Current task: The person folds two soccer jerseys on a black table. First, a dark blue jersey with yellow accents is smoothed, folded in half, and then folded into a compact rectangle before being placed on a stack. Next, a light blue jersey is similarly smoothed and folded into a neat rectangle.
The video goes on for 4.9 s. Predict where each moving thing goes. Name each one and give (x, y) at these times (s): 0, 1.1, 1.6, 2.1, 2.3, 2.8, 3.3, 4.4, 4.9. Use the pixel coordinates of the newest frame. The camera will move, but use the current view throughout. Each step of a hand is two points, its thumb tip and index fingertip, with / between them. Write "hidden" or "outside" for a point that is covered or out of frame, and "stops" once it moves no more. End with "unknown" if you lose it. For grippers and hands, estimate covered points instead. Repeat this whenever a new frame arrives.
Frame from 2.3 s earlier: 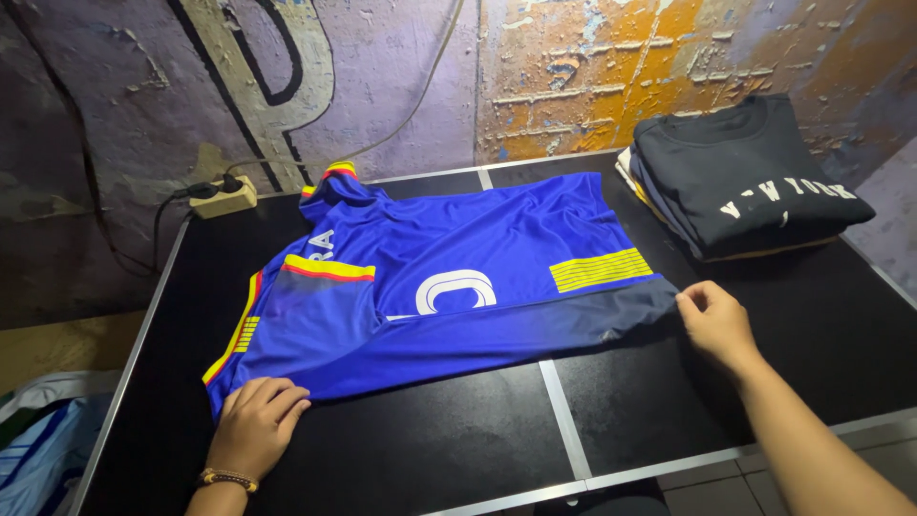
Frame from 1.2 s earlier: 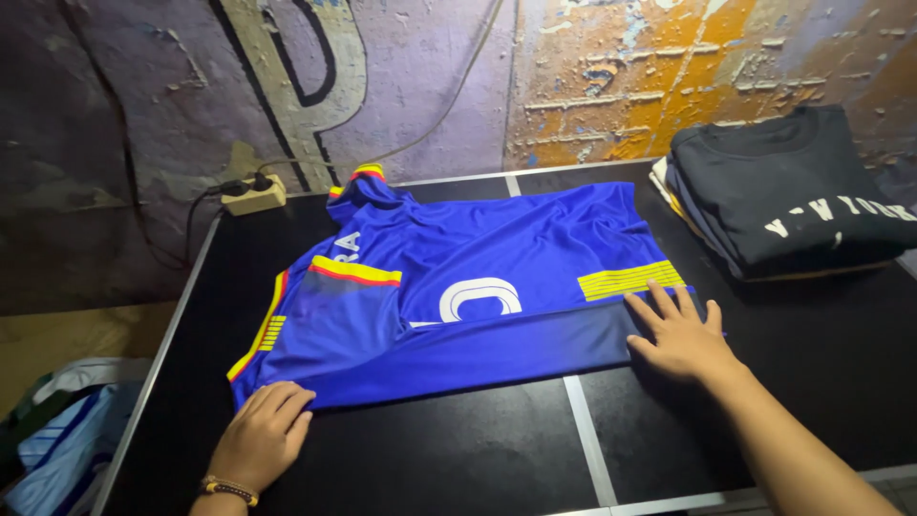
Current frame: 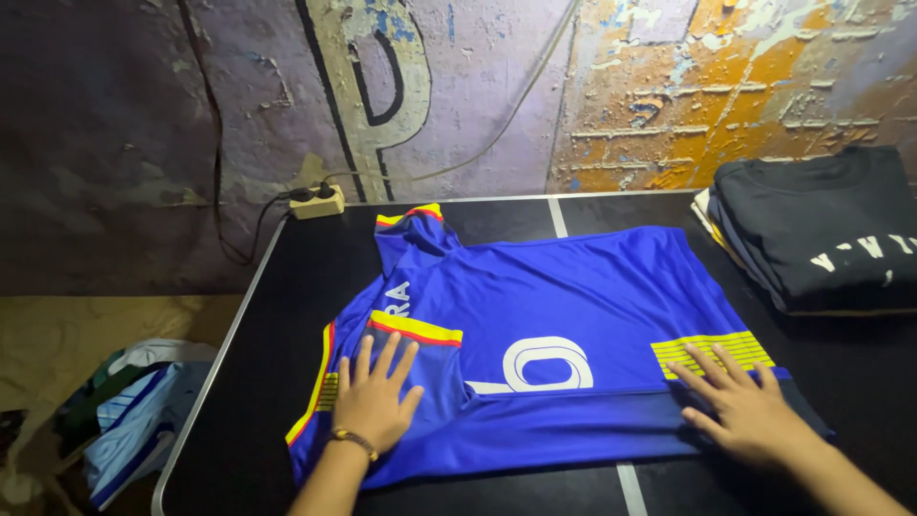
dark blue jersey with yellow accents: (523, 358) (537, 335) (541, 327) (541, 329) (543, 327) (544, 329) (544, 326) (530, 369) (533, 367)
left hand: (421, 390)/(414, 343) (385, 203)/(379, 204) (404, 210)/(374, 213) (398, 192)/(382, 202) (391, 204)/(385, 217) (414, 212)/(437, 193) (402, 218)/(397, 213) (394, 336)/(384, 338) (375, 287)/(370, 292)
right hand: (687, 414)/(673, 367) (651, 239)/(651, 236) (657, 229)/(655, 230) (658, 233)/(659, 234) (650, 232)/(650, 221) (665, 234)/(662, 234) (681, 234)/(678, 234) (712, 304)/(710, 305) (698, 282)/(698, 275)

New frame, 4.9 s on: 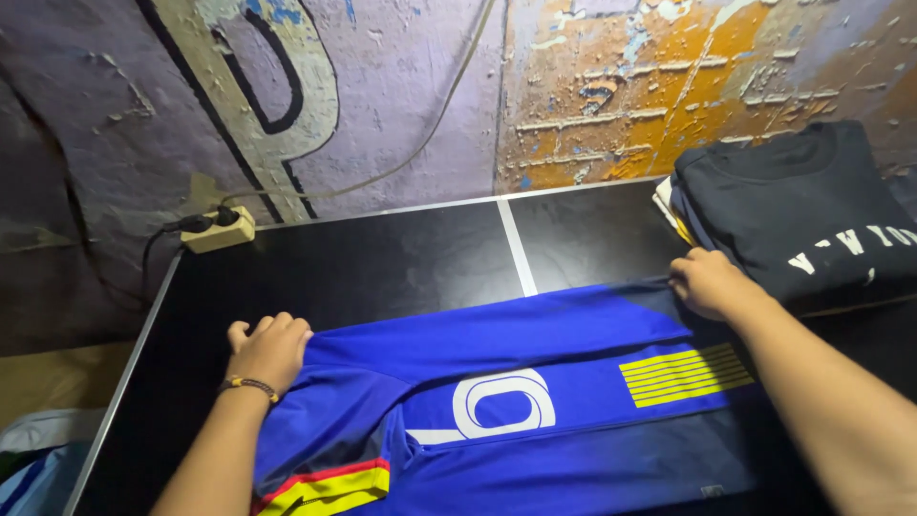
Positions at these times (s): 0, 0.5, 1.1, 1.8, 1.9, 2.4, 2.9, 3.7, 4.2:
dark blue jersey with yellow accents: (502, 404) (499, 405) (497, 414) (503, 420) (503, 421) (502, 416) (494, 421) (520, 416) (498, 421)
left hand: (306, 334)/(302, 340) (321, 340)/(311, 306) (359, 477)/(339, 451) (337, 499)/(336, 497) (351, 510)/(343, 503) (336, 366)/(324, 331) (444, 455)/(456, 433) (284, 490)/(218, 515) (306, 515)/outside
right hand: (670, 285)/(669, 275) (626, 297)/(624, 268) (682, 358)/(664, 332) (712, 348)/(704, 347) (704, 352)/(692, 345) (642, 326)/(632, 296) (733, 403)/(706, 387) (379, 420)/(381, 376) (211, 390)/(261, 346)

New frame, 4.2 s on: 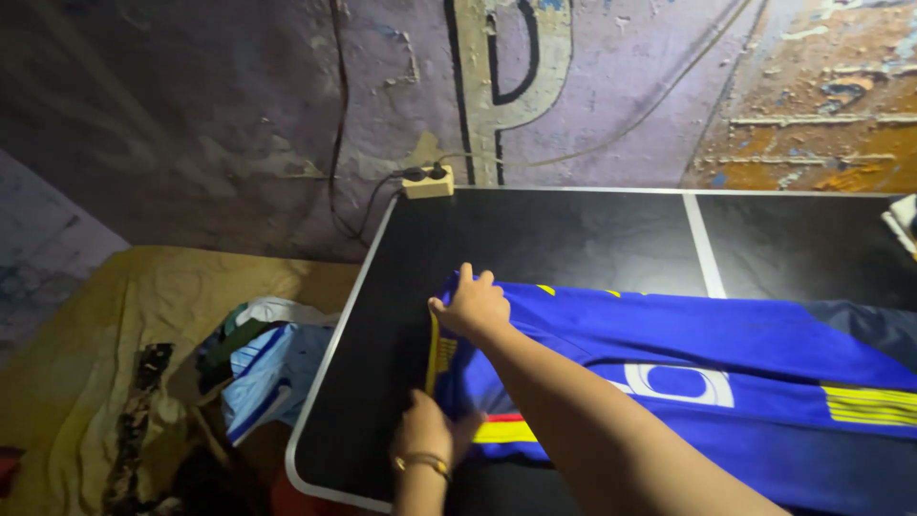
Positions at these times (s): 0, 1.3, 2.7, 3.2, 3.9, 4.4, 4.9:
dark blue jersey with yellow accents: (673, 390) (700, 392) (749, 396) (731, 402) (660, 413) (665, 408) (667, 411)
left hand: (485, 417)/(427, 408) (690, 439)/(702, 376) (685, 373)/(689, 337) (621, 329)/(608, 338) (566, 320)/(549, 320) (567, 293)/(557, 296) (574, 289)/(558, 285)
right hand: (429, 299)/(465, 276) (639, 249)/(663, 273) (839, 445)/(855, 402) (893, 432)/(895, 403) (741, 305)/(768, 304) (761, 306)/(759, 319) (751, 302)/(764, 279)

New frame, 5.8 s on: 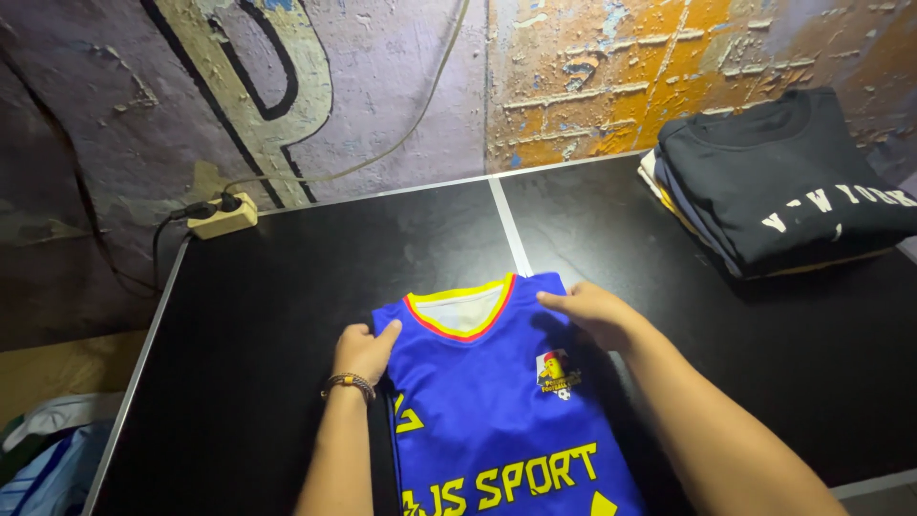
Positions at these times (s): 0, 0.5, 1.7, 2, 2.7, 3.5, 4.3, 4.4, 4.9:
dark blue jersey with yellow accents: (494, 401) (497, 408) (779, 282) (864, 196) (839, 135) (772, 174) (799, 170) (798, 166) (800, 176)
left hand: (408, 322)/(374, 330) (416, 357)/(402, 361) (683, 217)/(673, 177) (767, 133)/(750, 92) (732, 89)/(729, 61) (672, 163)/(676, 138) (821, 191)/(807, 160) (824, 191)/(810, 165) (790, 187)/(766, 153)
right hand: (547, 297)/(558, 312) (529, 320)/(541, 322) (843, 213)/(835, 175) outside outside (786, 126)/(797, 112) (831, 123)/(844, 114) (835, 137)/(841, 126) (831, 151)/(828, 134)

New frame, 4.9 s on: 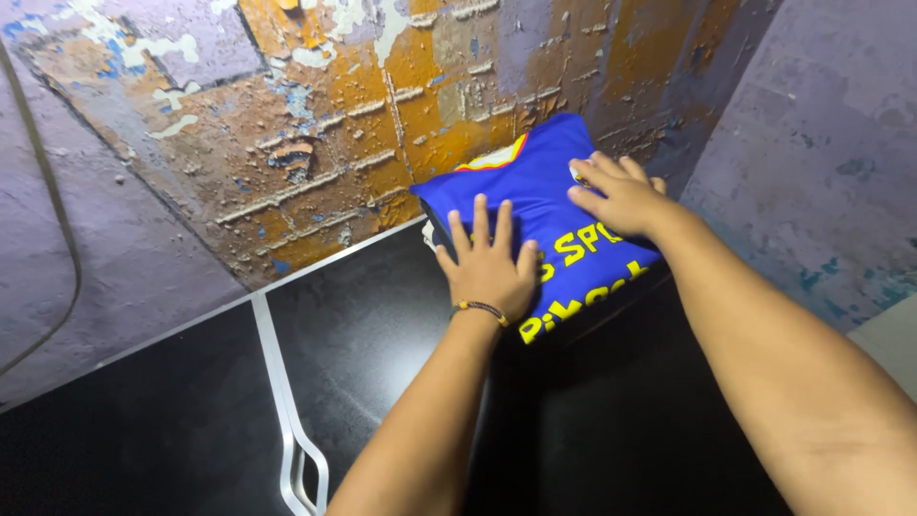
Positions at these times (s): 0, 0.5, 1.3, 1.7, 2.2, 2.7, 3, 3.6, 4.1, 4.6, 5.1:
dark blue jersey with yellow accents: (542, 226) (540, 226) (517, 312) stops
left hand: (533, 244)/(507, 205) (536, 262)/(513, 231) outside outside outside outside outside outside outside outside outside
right hand: (571, 186)/(571, 162) (552, 218)/(550, 193) outside/(330, 488) outside outside outside outside outside outside (222, 456)/(257, 388) (374, 268)/(373, 288)

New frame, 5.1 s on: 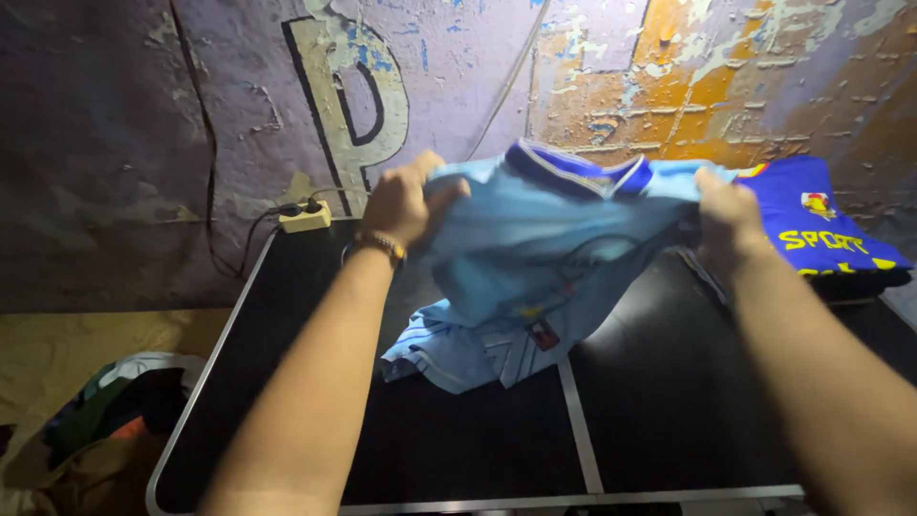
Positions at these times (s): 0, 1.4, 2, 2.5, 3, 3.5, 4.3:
light blue jersey: (530, 265) (480, 354) (484, 325) (491, 340) (497, 341) (519, 346) (489, 355)
left hand: (465, 187)/(443, 178) (518, 390)/(501, 381) (418, 360)/(413, 342) (357, 366)/(379, 347) (459, 349)/(454, 307) (424, 348)/(413, 351) (464, 358)/(445, 325)
right hand: (694, 173)/(692, 182) (511, 391)/(509, 403) (610, 305)/(618, 309) (602, 362)/(618, 366) (584, 336)/(596, 318) (666, 321)/(661, 333) (657, 312)/(669, 310)

